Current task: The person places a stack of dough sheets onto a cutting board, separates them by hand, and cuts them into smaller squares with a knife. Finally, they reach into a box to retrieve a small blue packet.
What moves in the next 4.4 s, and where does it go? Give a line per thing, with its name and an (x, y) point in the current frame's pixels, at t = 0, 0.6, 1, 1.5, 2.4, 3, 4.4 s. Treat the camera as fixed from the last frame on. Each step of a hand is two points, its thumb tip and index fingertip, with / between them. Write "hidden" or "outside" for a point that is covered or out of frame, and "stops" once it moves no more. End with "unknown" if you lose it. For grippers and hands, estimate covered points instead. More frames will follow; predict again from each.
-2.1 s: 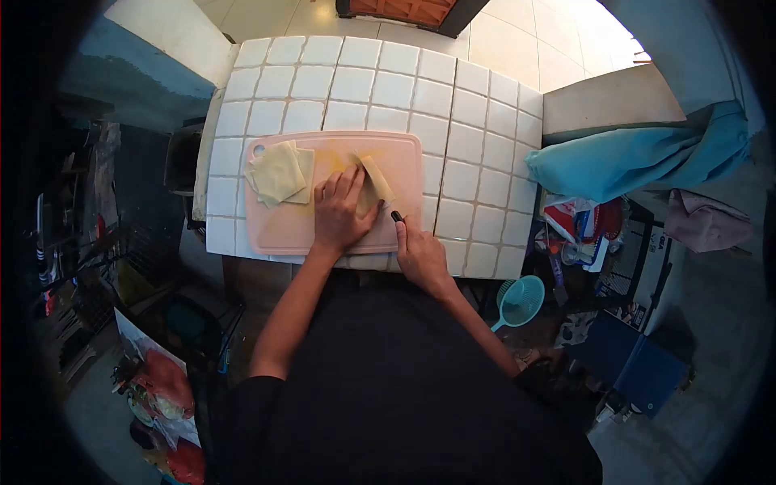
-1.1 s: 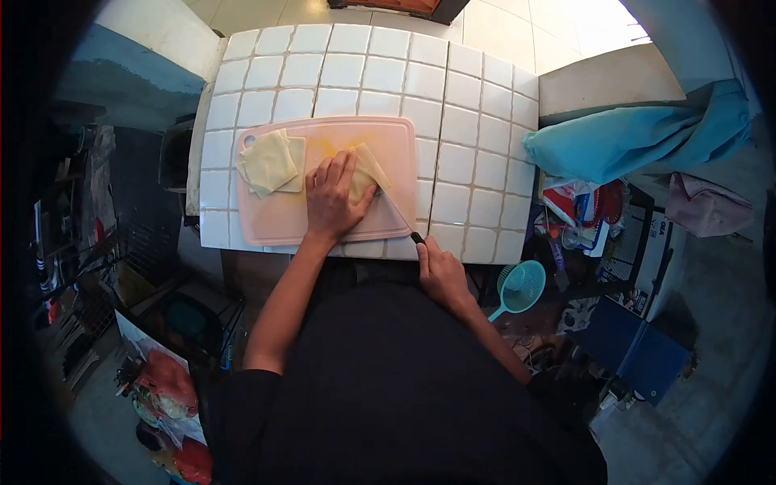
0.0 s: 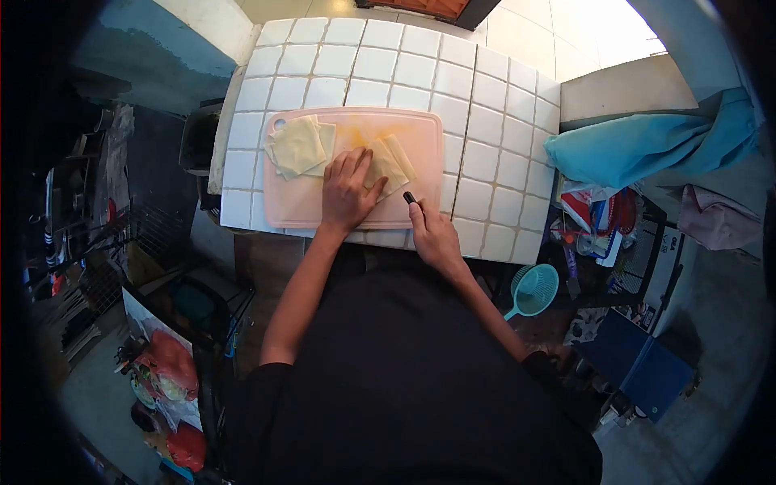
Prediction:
black-handled kitchen knife: (396, 182) (394, 179) (399, 183) (406, 194) (431, 226) (396, 192) (409, 219)
right hand: (413, 206)/(417, 215) (412, 205)/(418, 213) (414, 207)/(422, 214) (423, 218)/(430, 225) (451, 252)/(454, 259) (413, 214)/(417, 223) (424, 243)/(432, 253)

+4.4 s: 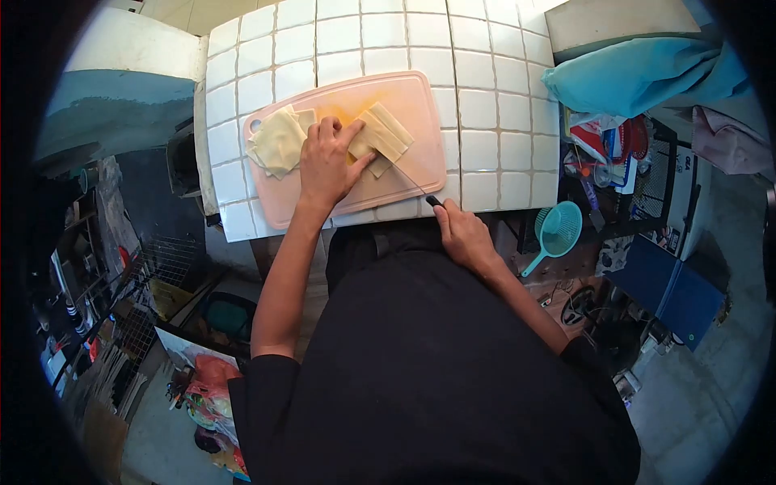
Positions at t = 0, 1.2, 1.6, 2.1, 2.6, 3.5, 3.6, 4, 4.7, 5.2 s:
black-handled kitchen knife: (416, 186) (388, 174) (387, 174) (395, 179) (425, 206) (430, 145) (432, 142) (415, 140) (405, 158) (400, 176)
left hand: (369, 155)/(361, 124) (358, 158)/(363, 134) (358, 160)/(362, 142) (360, 159)/(363, 140) (362, 160)/(361, 141) (367, 165)/(345, 147) (368, 163)/(345, 146) (361, 158)/(348, 152) (361, 190)/(350, 187) (353, 180)/(343, 178)
right hand: (437, 208)/(447, 216) (409, 197)/(418, 206) (407, 197)/(416, 206) (415, 199)/(424, 206) (446, 228)/(455, 236) (456, 171)/(456, 185) (457, 166)/(458, 178) (443, 159)/(447, 172) (432, 176)/(442, 181) (428, 193)/(435, 194)

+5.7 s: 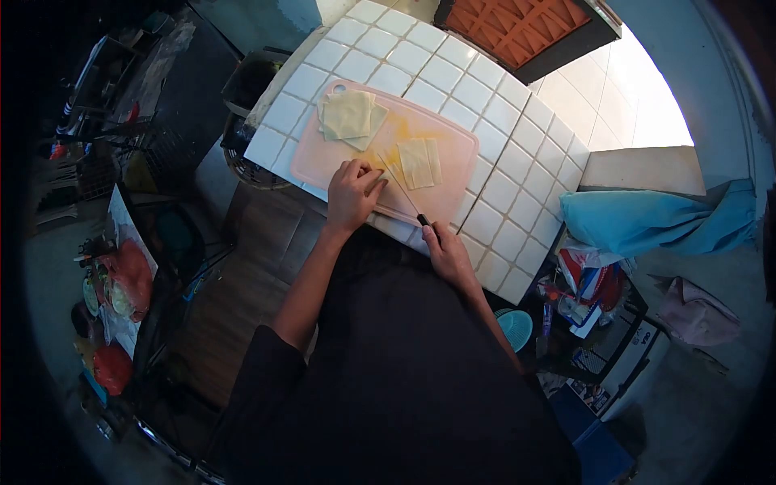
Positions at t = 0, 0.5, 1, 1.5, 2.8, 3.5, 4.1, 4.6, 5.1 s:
black-handled kitchen knife: (413, 206) (410, 208) (409, 206) (408, 203) (394, 208) (409, 218) (426, 201) (443, 195) (441, 191)
left hand: (383, 183)/(380, 171) (381, 184)/(381, 175) (380, 183)/(379, 177) (381, 184)/(379, 177) (370, 189)/(365, 181) (369, 190)/(361, 179) (373, 188)/(366, 186) (384, 182)/(377, 177) (391, 176)/(385, 174)
right hand: (426, 228)/(429, 233) (423, 229)/(426, 236) (420, 231)/(425, 228) (420, 231)/(428, 232) (407, 229)/(418, 235) (421, 240)/(428, 243) (443, 230)/(440, 248) (456, 222)/(447, 239) (454, 220)/(444, 236)

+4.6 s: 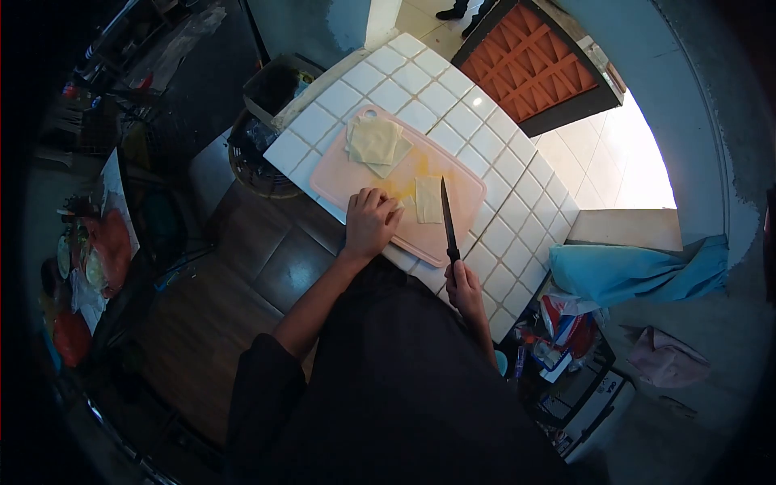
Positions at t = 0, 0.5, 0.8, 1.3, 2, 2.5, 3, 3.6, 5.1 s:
black-handled kitchen knife: (450, 233) (449, 229) (443, 229) (453, 216) (507, 236) (476, 217) (472, 196) (438, 167) (457, 158)
small dough scrap: (404, 204) hidden hidden hidden (476, 192) (476, 192) (476, 192) (476, 192) hidden
left hand: (400, 212)/(394, 206) (409, 206)/(403, 204) (409, 207)/(403, 206) (419, 206)/(413, 204) (454, 178)/(454, 170) (426, 192)/(423, 180) (426, 194)/(425, 186) (410, 196)/(412, 178) (420, 187)/(417, 180)
right hand: (459, 259)/(447, 274) (457, 257)/(445, 271) (453, 255)/(442, 271) (461, 243)/(447, 258) (500, 259)/(482, 264) (476, 243)/(461, 253) (461, 222)/(449, 220) (423, 199)/(427, 183) (434, 193)/(441, 190)

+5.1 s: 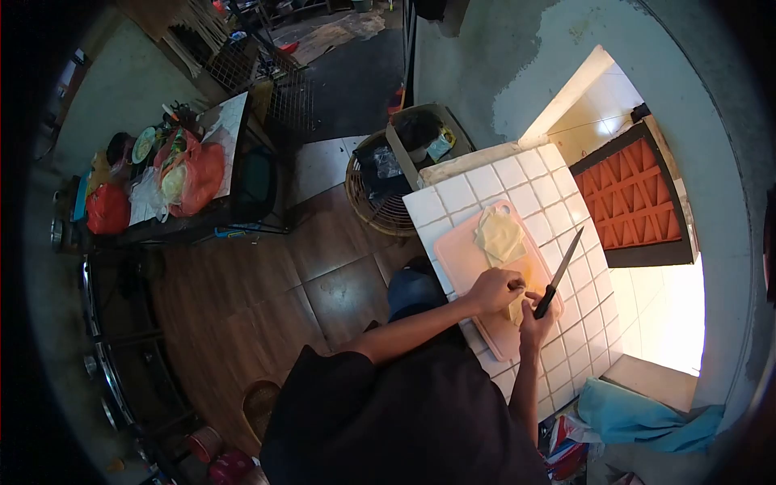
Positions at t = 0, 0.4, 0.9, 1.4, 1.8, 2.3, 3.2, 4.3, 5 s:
black-handled kitchen knife: (557, 279) (557, 274) (543, 269) (533, 270) (534, 268) (539, 276) (541, 271) (546, 276) (547, 286)
black plastic bag: (416, 130) (416, 130) (427, 117) (443, 136) (445, 167) (438, 156) (436, 164) stops
small white plastic bag: hidden (411, 156) (411, 156) (411, 156) (411, 156) (411, 156) (414, 153) (433, 143) (420, 139)
left hand: (521, 292)/(520, 284) (494, 240)/(494, 234) (420, 126)/(416, 109) (436, 152)/(442, 141) (433, 160)/(428, 158) (438, 160)/(432, 142) (412, 148)/(411, 140) (439, 148)/(445, 145) (414, 151)/(418, 149)
right hand: (526, 300)/(532, 300) (526, 287)/(532, 292) (531, 274)/(530, 282) (520, 275)/(517, 282) (519, 274)/(516, 280) (522, 282)/(519, 288) (525, 278)/(520, 284) (528, 282)/(527, 288) (529, 291)/(529, 297)

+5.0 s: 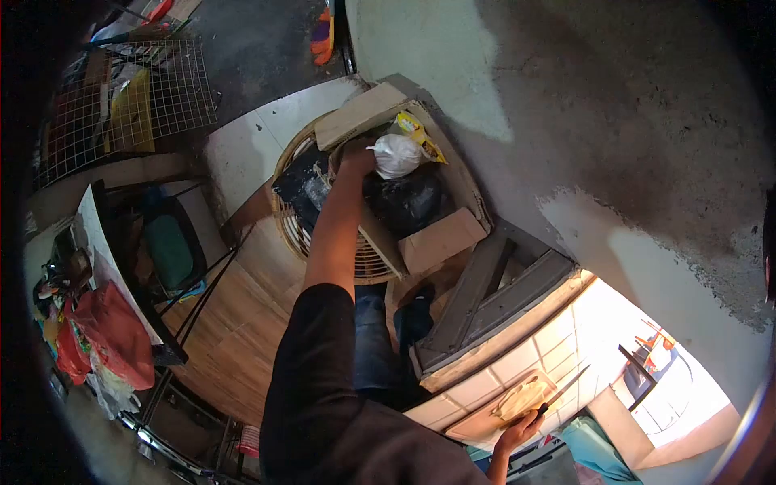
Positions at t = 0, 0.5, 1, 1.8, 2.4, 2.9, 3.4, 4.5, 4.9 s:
black-handled kitchen knife: (554, 399) (554, 398) (551, 397) (551, 413) (551, 413) (551, 413) hidden (544, 402) (563, 425)
stack of pale dough strips: hidden hidden hidden hidden (527, 428) (527, 428) (527, 428) (527, 428) (533, 446)
small blue packet: hidden hidden (372, 198) (595, 378) (606, 319) (608, 302) stops
left hand: (371, 156)/(375, 145) (368, 154)/(368, 152) (351, 213)/(347, 212) (586, 422)/(590, 399) (419, 427)/(409, 396) (576, 433)/(603, 412) (577, 448)/(588, 434) (530, 436)/(526, 430) (528, 429)/(529, 421)
right hand: (536, 412)/(535, 408) (535, 412)/(531, 411) (534, 412)/(528, 411) (592, 413)/(601, 396) (693, 326)/(691, 305) (585, 425)/(606, 411) (585, 483)/(593, 472) (531, 415)/(540, 408) (548, 434)/(548, 427)

